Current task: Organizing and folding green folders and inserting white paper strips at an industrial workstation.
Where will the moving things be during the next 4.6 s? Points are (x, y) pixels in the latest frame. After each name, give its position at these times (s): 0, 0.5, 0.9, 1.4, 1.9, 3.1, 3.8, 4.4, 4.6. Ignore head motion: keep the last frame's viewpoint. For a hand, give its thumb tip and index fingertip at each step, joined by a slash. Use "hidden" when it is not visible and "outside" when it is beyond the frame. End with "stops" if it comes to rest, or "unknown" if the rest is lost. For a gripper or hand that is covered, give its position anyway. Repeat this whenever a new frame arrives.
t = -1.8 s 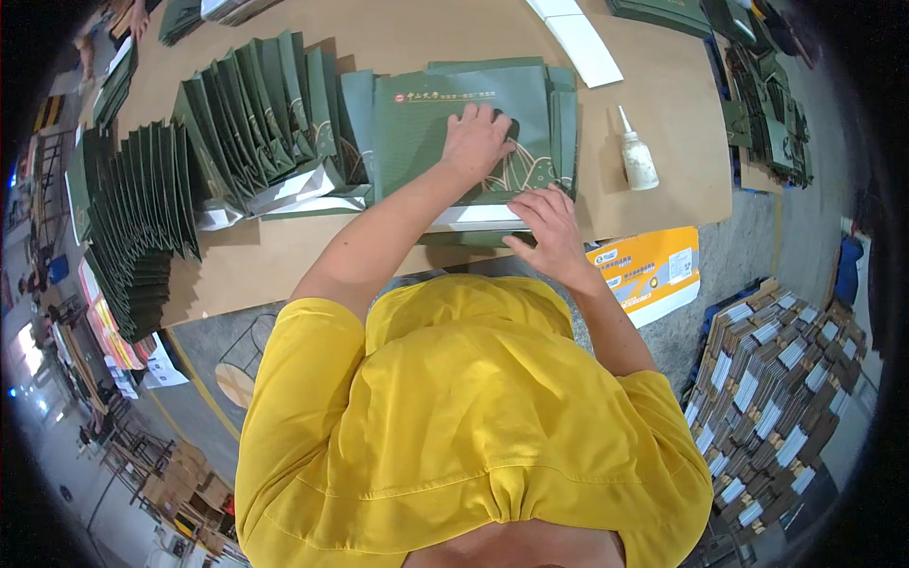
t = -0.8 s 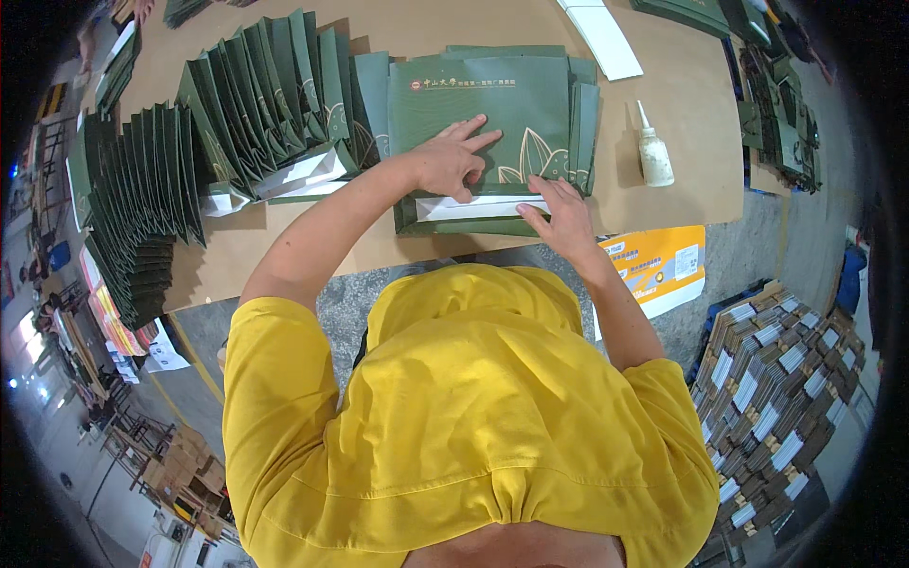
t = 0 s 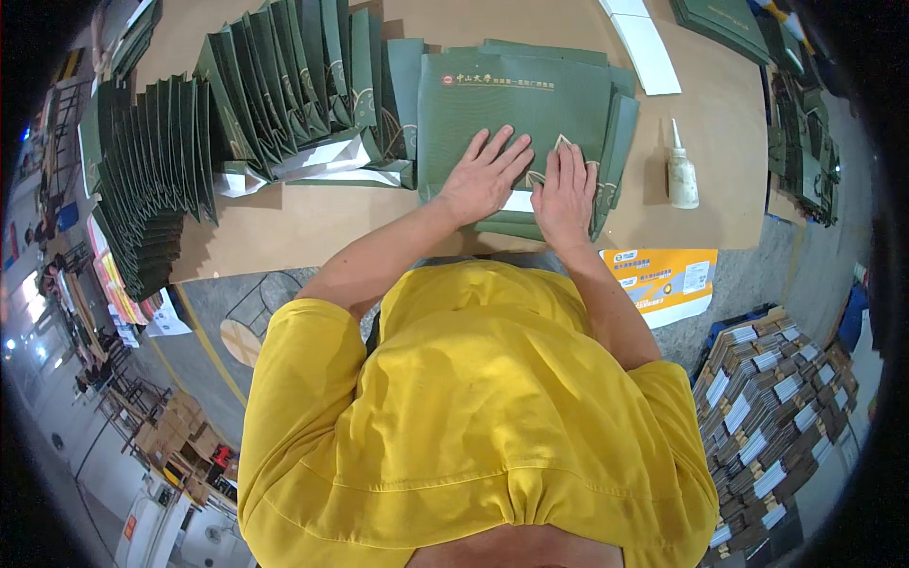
white glue bottle: (682, 176) (682, 176) (682, 176) (682, 176) (682, 176) outside outside stops
left hand: (512, 182)/(528, 152) (511, 194)/(512, 156) (507, 201)/(510, 161) (491, 200)/(496, 162) (499, 196)/(503, 158) (495, 205)/(497, 168) (497, 194)/(502, 155) (486, 203)/(485, 162) (485, 198)/(484, 155)
right hand: (535, 186)/(554, 153) (525, 185)/(547, 145) (522, 191)/(545, 149) (522, 190)/(542, 149) (538, 192)/(556, 152) (552, 21)/outside (541, 178)/(573, 144) (537, 190)/(565, 152) (541, 187)/(565, 150)

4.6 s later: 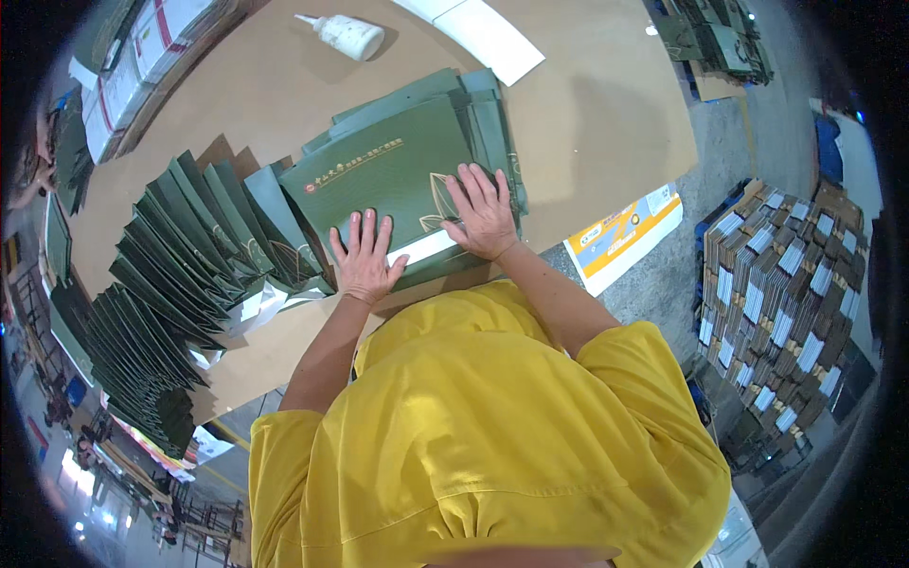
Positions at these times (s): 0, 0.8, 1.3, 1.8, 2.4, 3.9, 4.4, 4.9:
stack of green paper bags: (401, 182) (401, 182) (409, 187) (352, 209) (346, 184) (416, 162) (496, 144) (602, 139)
left hand: (405, 254)/(385, 216) (394, 246)/(377, 212) (399, 215)/(353, 185) (259, 232)/(288, 211) (300, 198)/(320, 176) (370, 202)/(363, 174) (476, 190)/(480, 120) (640, 173)/(655, 137)
right hand: (448, 223)/(453, 179) (467, 206)/(478, 162) (505, 152)/(491, 156) (415, 199)/(424, 136) (372, 181)/(370, 155) (463, 171)/(436, 159) (553, 152)/(534, 136) (611, 181)/(600, 167)

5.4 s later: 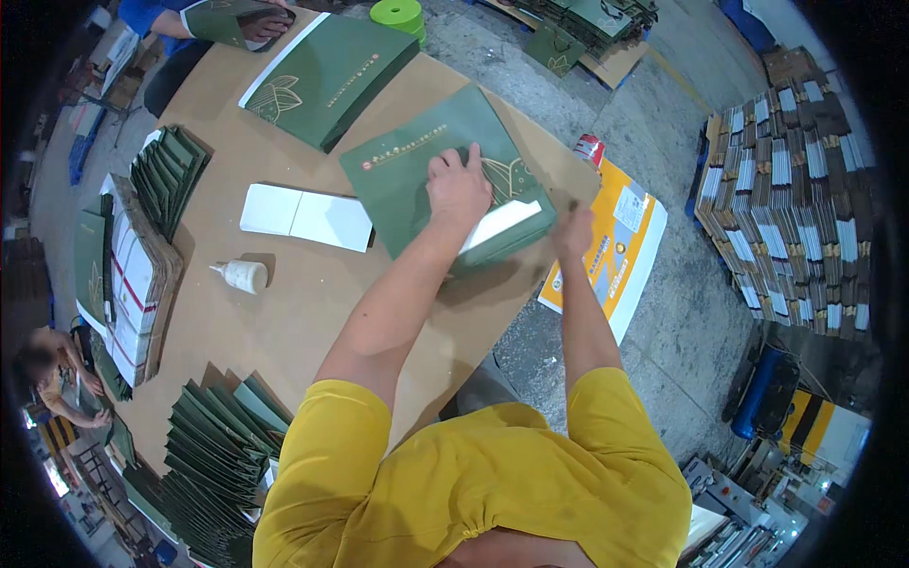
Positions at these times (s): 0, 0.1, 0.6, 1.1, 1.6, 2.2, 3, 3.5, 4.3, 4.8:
stack of green paper bags: (447, 182) (467, 183) (476, 190) (468, 190) stops
bundle of white paper strips: (305, 216) (305, 216) (305, 216) (307, 190) (326, 195) (443, 155) (453, 144) stops
left hand: (493, 177)/(482, 146) (497, 183)/(492, 153) (388, 178)/(387, 159) (361, 172)/(311, 210) (374, 236)/(328, 204) (473, 193)/(453, 177) (366, 445)/(356, 438) (289, 490)/(282, 486) (300, 487)/(296, 482) (241, 492)/(235, 488)
right hand: (579, 211)/(579, 203) (603, 215)/(612, 204) (492, 225)/(508, 184) (494, 222)/(509, 182) (488, 224)/(503, 183) (533, 205)/(531, 166) (365, 342)/(346, 328) (306, 371)/(314, 362) (290, 369)/(290, 358) (283, 376)/(283, 369)

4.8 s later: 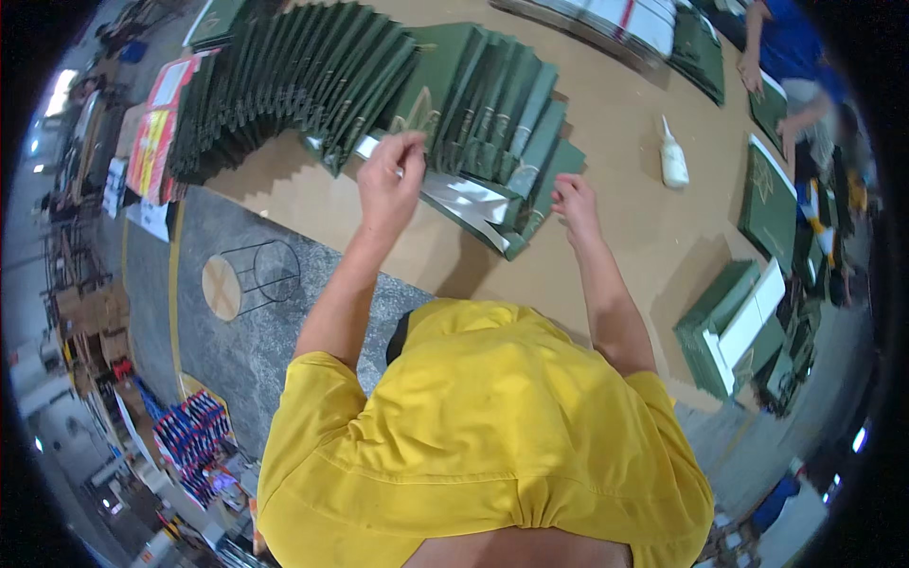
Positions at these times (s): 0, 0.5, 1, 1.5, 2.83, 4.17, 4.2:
green paper bag with gold lotus print: (531, 159) (531, 159) (539, 139) (531, 154) (623, 244) stops
left hand: (420, 150)/(423, 140) (527, 177)/(526, 167) (513, 170)/(512, 162) (492, 168)/(498, 171) (543, 245)/(565, 223) (541, 273)/(563, 239) (543, 272)/(563, 238)
right hand: (557, 182)/(555, 177) (538, 211)/(540, 209) (530, 210)/(538, 211) (511, 191)/(514, 194) (646, 311)/(651, 310) (596, 326)/(624, 306) (597, 324)/(624, 305)

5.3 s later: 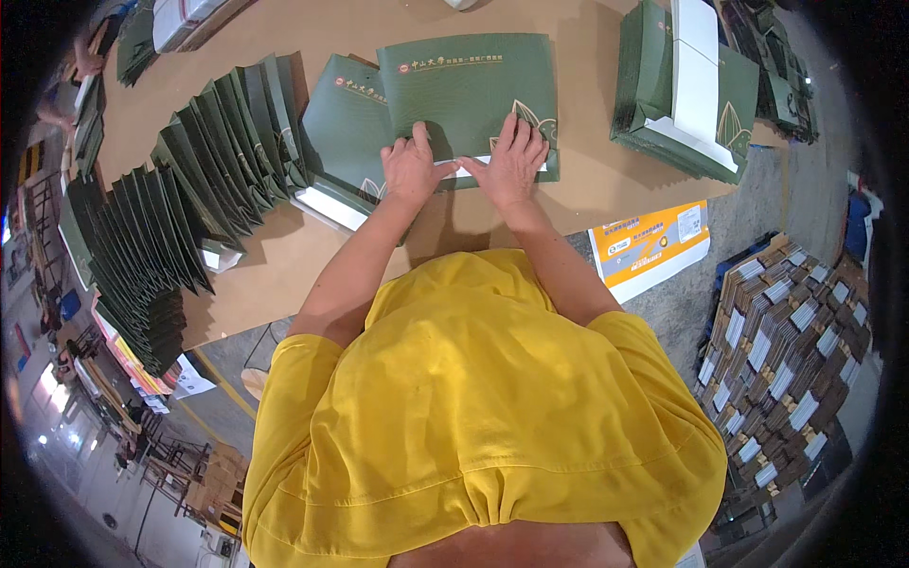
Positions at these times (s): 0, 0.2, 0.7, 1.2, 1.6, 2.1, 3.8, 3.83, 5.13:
green paper bag with gold lotus print: (469, 108) (469, 108) (469, 110) (462, 113) (482, 100) (479, 96) (507, 125) (495, 124) (314, 109)
green paper bag with gold lotus print: (347, 133) (347, 133) (347, 133) (347, 133) (347, 133) (347, 133) (367, 125) (366, 125) (434, 87)
left hand: (454, 167)/(421, 127) (447, 166)/(418, 131) (431, 160)/(415, 136) (379, 168)/(375, 153) (450, 174)/(422, 149) (462, 157)/(432, 141) (416, 176)/(394, 147) (417, 175)/(394, 146) (301, 123)/(298, 121)
right hand: (468, 157)/(518, 113) (480, 157)/(535, 113) (526, 155)/(573, 125) (541, 159)/(586, 123) (510, 165)/(542, 126) (513, 156)/(550, 112) (535, 180)/(550, 160) (516, 181)/(530, 161) (517, 137)/(510, 128)

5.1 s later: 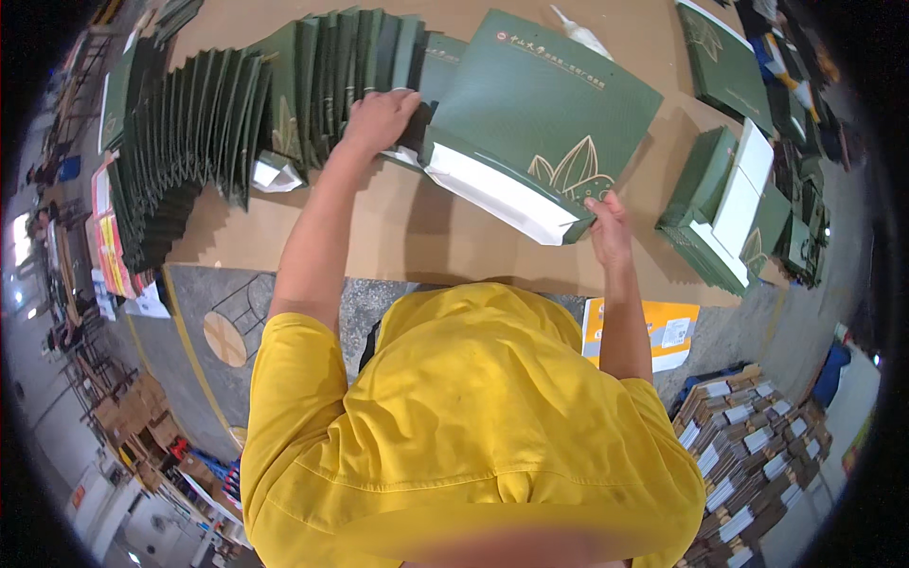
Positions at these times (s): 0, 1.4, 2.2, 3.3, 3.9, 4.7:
green paper bag with gold lotus print: (442, 68) (442, 68) (442, 68) (468, 106) (458, 88) (467, 87)
green paper bag with gold lotus print: (540, 125) (546, 159) (543, 158) (609, 184) (527, 110) (535, 101)
left hand: (416, 95)/(406, 93) (468, 217)/(484, 186) (501, 203)/(491, 174) (487, 179)/(472, 136) (483, 165)/(469, 124) (324, 118)/(283, 99)
right hand: (588, 197)/(584, 188) (566, 246)/(584, 223) (566, 218)/(599, 213) (620, 250)/(645, 233) (480, 167)/(501, 154) (487, 151)/(506, 136)

